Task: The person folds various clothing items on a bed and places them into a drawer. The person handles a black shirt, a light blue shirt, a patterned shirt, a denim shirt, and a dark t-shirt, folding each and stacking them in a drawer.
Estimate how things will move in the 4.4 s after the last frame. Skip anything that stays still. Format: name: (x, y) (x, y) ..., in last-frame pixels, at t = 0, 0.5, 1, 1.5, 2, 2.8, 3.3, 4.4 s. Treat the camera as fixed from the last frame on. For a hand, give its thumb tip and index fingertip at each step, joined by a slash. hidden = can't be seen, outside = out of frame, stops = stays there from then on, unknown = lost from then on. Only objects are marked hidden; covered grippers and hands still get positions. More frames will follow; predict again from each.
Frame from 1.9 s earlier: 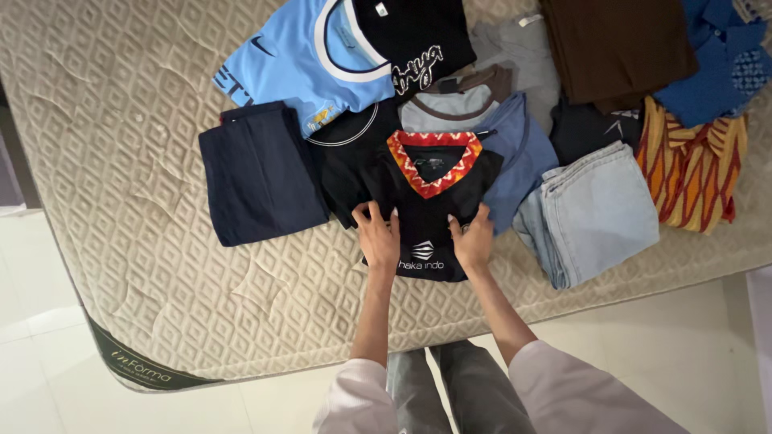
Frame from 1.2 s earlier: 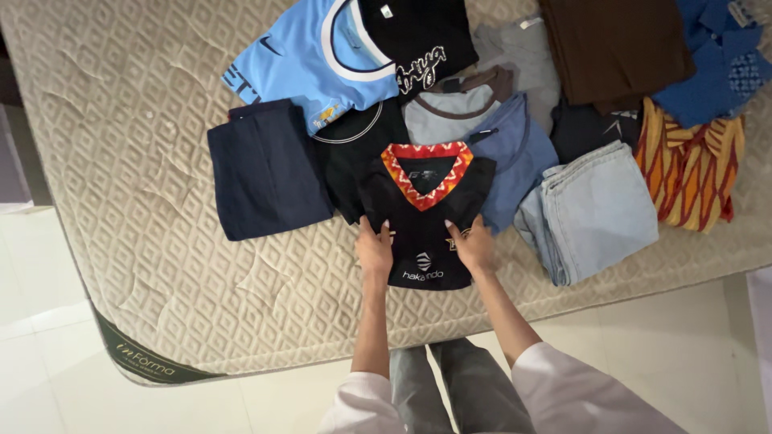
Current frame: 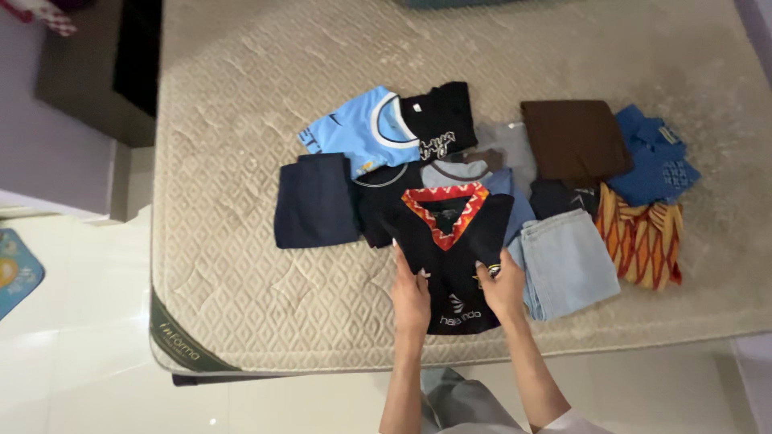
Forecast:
black jersey with red patterned collar: (449, 257) (412, 295) (352, 428) outside outside outside outside outside
left hand: (420, 273)/(394, 243) (385, 322)/(349, 292) outside outside outside outside outside outside
right hand: (477, 261)/(491, 244) (444, 288)/(466, 251) (384, 398)/(382, 356) outside outside outside outside outside

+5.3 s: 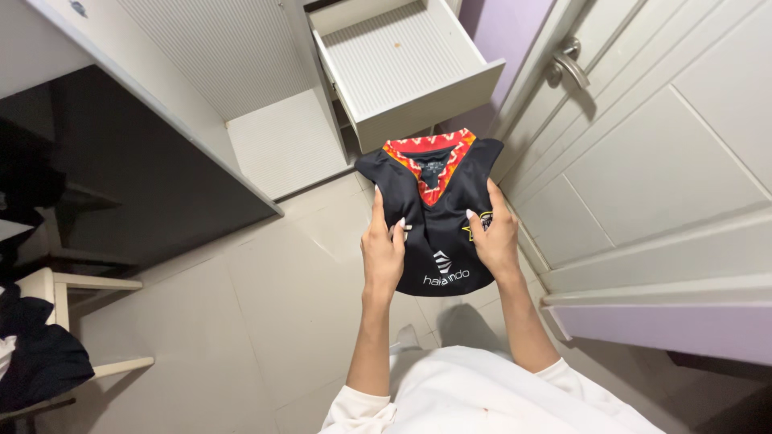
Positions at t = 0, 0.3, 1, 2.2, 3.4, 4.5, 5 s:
black jersey with red patterned collar: (434, 213) (434, 143) (429, 55) (386, 91) stops
left hand: (399, 221)/(374, 183) (401, 155)/(377, 122) (402, 74)/(377, 48) (360, 107)/(356, 92) (393, 96)/(362, 75) (393, 127)/(374, 81) (372, 138)/(381, 87)
right hand: (471, 212)/(490, 178) (465, 139)/(476, 107) (451, 54)/(450, 22) (412, 90)/(414, 63) (409, 98)/(413, 60) (412, 114)/(390, 72) (420, 118)/(390, 77)

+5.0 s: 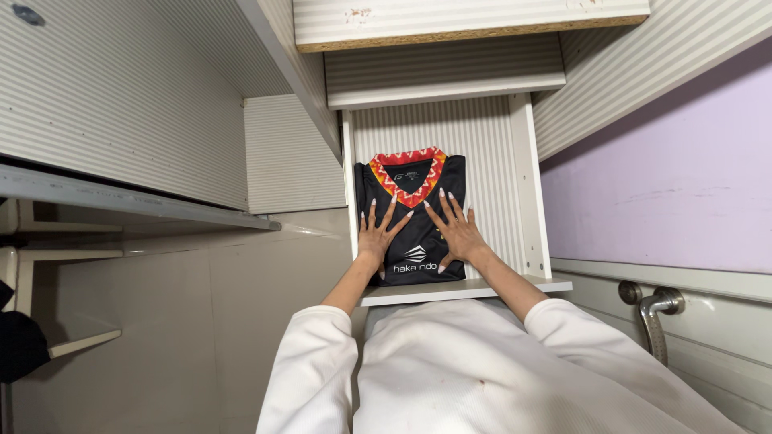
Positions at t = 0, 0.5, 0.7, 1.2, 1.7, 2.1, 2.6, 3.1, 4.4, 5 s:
left hand: (378, 274)/(411, 211) (409, 260)/(398, 199) (414, 252)/(399, 200) (412, 228)/(395, 196) (404, 212)/(390, 182) (363, 219)/(342, 192) (233, 299)/(202, 282) outside outside outside
right hand: (444, 272)/(427, 204) (428, 260)/(426, 202) (428, 260)/(426, 202) (429, 253)/(428, 202) (426, 212)/(434, 180) (383, 211)/(387, 173) (257, 274)/(245, 238) (137, 397)/(112, 367) outside outside

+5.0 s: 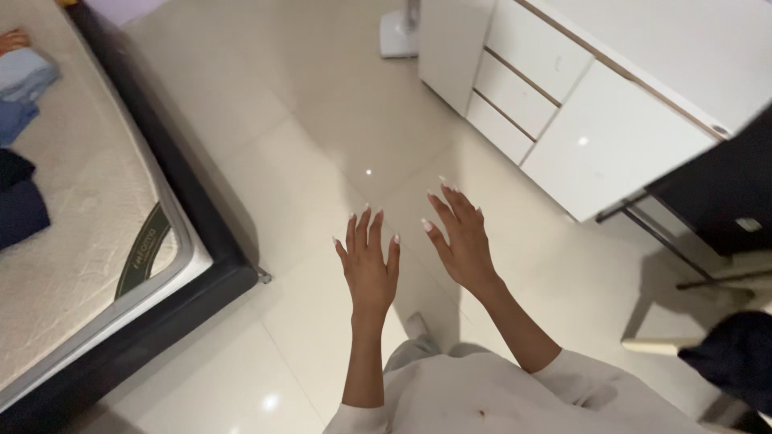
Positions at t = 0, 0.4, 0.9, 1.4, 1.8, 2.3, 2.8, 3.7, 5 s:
left hand: (396, 237)/(380, 212) (347, 168)/(330, 149) (298, 75)/(280, 63) (217, 38)/(198, 33) (134, 8)/(118, 7) (80, 3)/outside outside outside outside
right hand: (426, 225)/(431, 194) (365, 160)/(366, 134) (314, 61)/(307, 37) (231, 28)/(220, 7) (149, 1)/outside outside outside outside outside

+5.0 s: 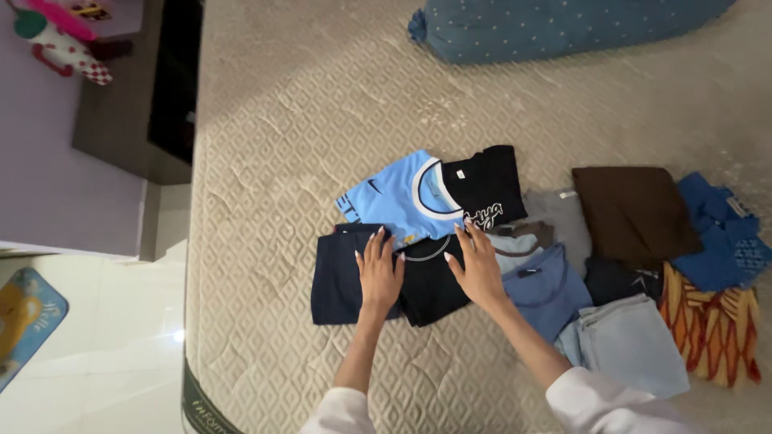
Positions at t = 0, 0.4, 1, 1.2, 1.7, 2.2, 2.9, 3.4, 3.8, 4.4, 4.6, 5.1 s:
light blue jersey with white collar: (402, 201) (402, 201) (403, 202) (402, 204) (373, 194) (364, 195) (367, 199) (366, 190) (383, 246) (396, 334) (397, 361) (388, 424)
left hand: (401, 257)/(392, 237) (387, 213)/(381, 195) (389, 197)/(379, 177) (379, 189)/(376, 185) (348, 205)/(332, 204) (342, 207)/(315, 190) (345, 201)/(337, 192) (342, 195)/(332, 182) (347, 247)/(332, 236) (353, 354)/(330, 333) (353, 381)/(321, 356) outside
right hand: (448, 256)/(459, 226) (433, 242)/(445, 218) (403, 237)/(420, 218) (402, 236)/(416, 216) (392, 209)/(402, 181) (390, 203)/(407, 179) (385, 196)/(388, 181) (389, 185)/(395, 167) (411, 242)/(413, 206) (439, 329)/(450, 287) (441, 349)/(453, 308) (426, 395)/(433, 348)

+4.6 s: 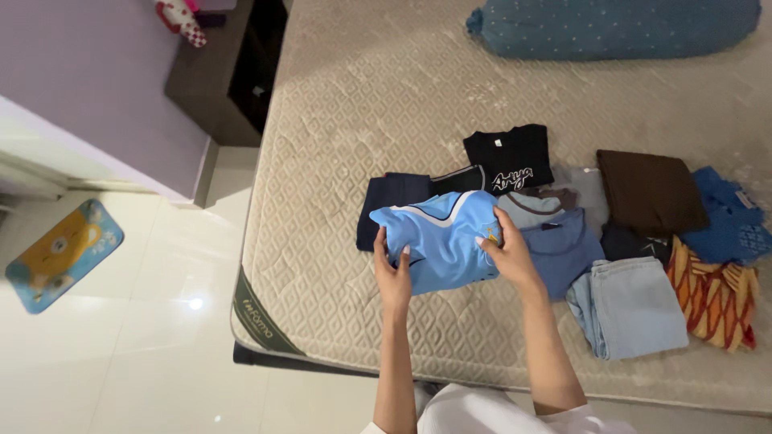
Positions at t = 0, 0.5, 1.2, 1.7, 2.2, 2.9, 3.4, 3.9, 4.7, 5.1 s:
light blue jersey with white collar: (442, 241) (435, 273) (347, 379) outside outside outside outside outside outside outside
left hand: (406, 248)/(383, 226) (400, 291)/(369, 272) (318, 414)/(280, 412) outside outside outside outside outside outside outside
right hand: (478, 239)/(492, 208) (466, 257)/(477, 219) (372, 342)/(365, 296) outside/(224, 430) outside outside outside outside outside outside

